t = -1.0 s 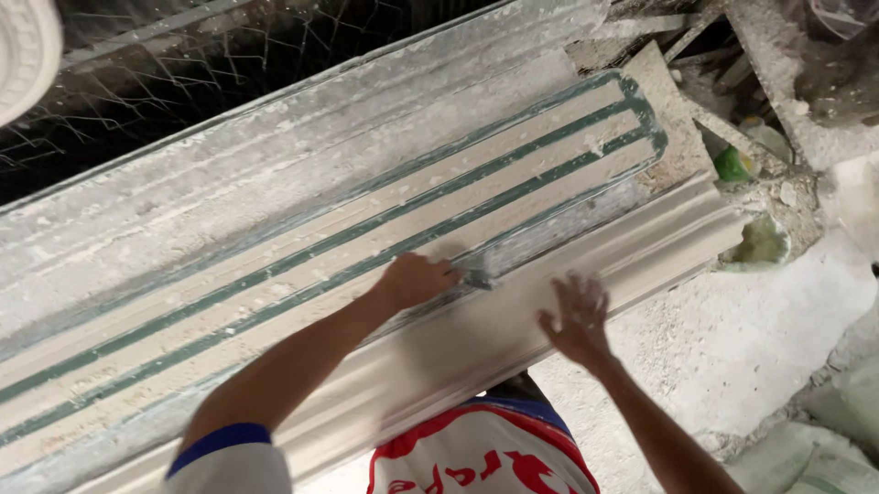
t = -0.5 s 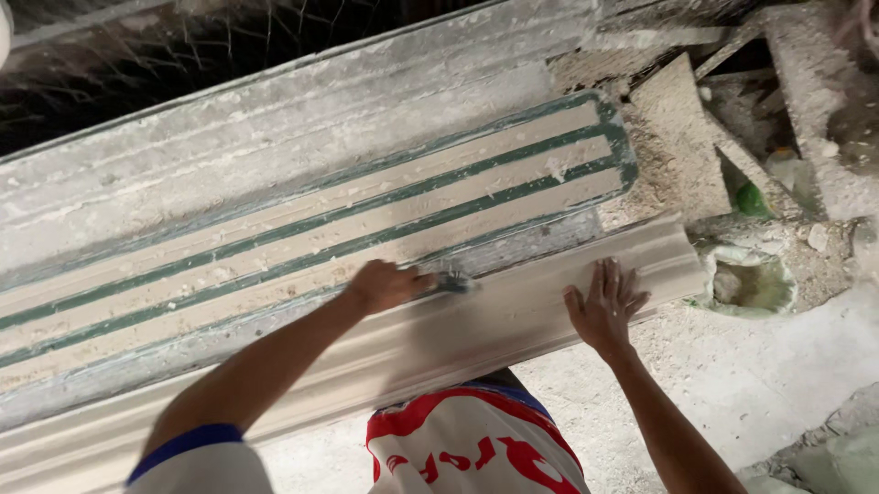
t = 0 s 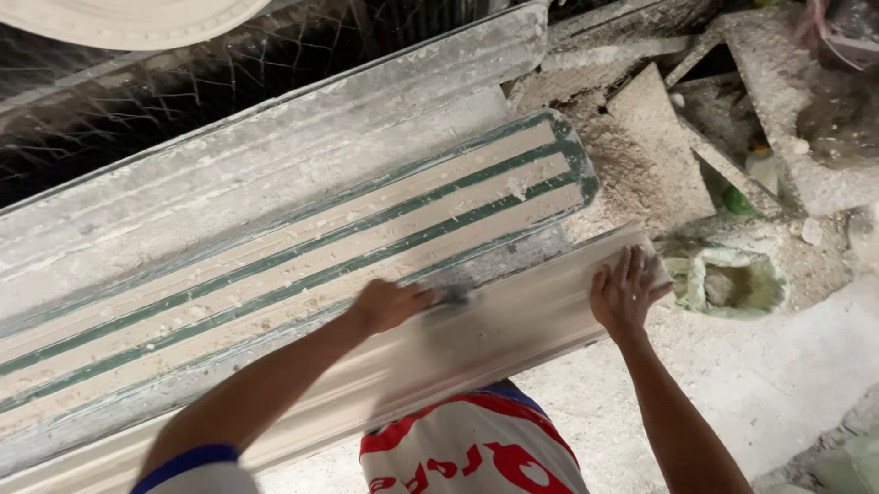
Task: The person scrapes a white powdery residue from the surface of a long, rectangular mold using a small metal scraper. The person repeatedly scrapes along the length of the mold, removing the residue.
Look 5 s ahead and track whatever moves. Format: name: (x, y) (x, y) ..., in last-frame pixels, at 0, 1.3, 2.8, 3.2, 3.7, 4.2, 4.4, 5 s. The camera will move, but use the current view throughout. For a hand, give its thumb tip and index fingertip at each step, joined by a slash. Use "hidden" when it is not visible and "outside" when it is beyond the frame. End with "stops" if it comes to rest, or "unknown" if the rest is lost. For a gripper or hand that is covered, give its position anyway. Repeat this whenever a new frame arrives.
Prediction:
small metal scraper: (442, 295) (589, 244) (496, 409) (587, 420) (752, 313) (731, 292) (734, 282) (684, 268)
left hand: (413, 302)/(436, 289) (572, 248)/(585, 237) (492, 465)/(497, 435) (549, 461)/(554, 439) (579, 281)/(564, 260) (572, 265)/(555, 246) stops
right hand: (603, 266)/(627, 246) (647, 259)/(662, 245) (500, 455)/(488, 419) (625, 465)/(605, 436) (770, 334)/(757, 315) (731, 298)/(719, 285) (736, 284)/(727, 269) (713, 279)/(703, 272)

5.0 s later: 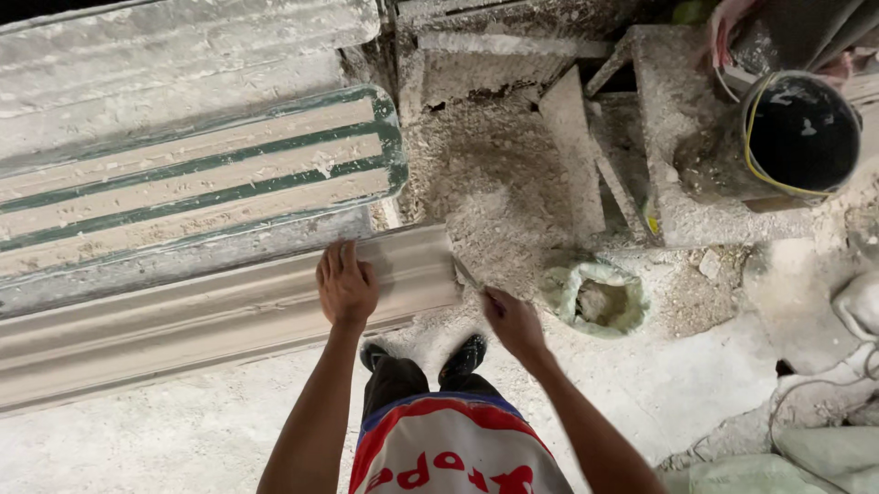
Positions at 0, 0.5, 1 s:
small metal scraper: (479, 287) (474, 273) (503, 269)
right hand: (497, 303)/(499, 294) (482, 290)/(485, 280) (509, 289)/(510, 279)

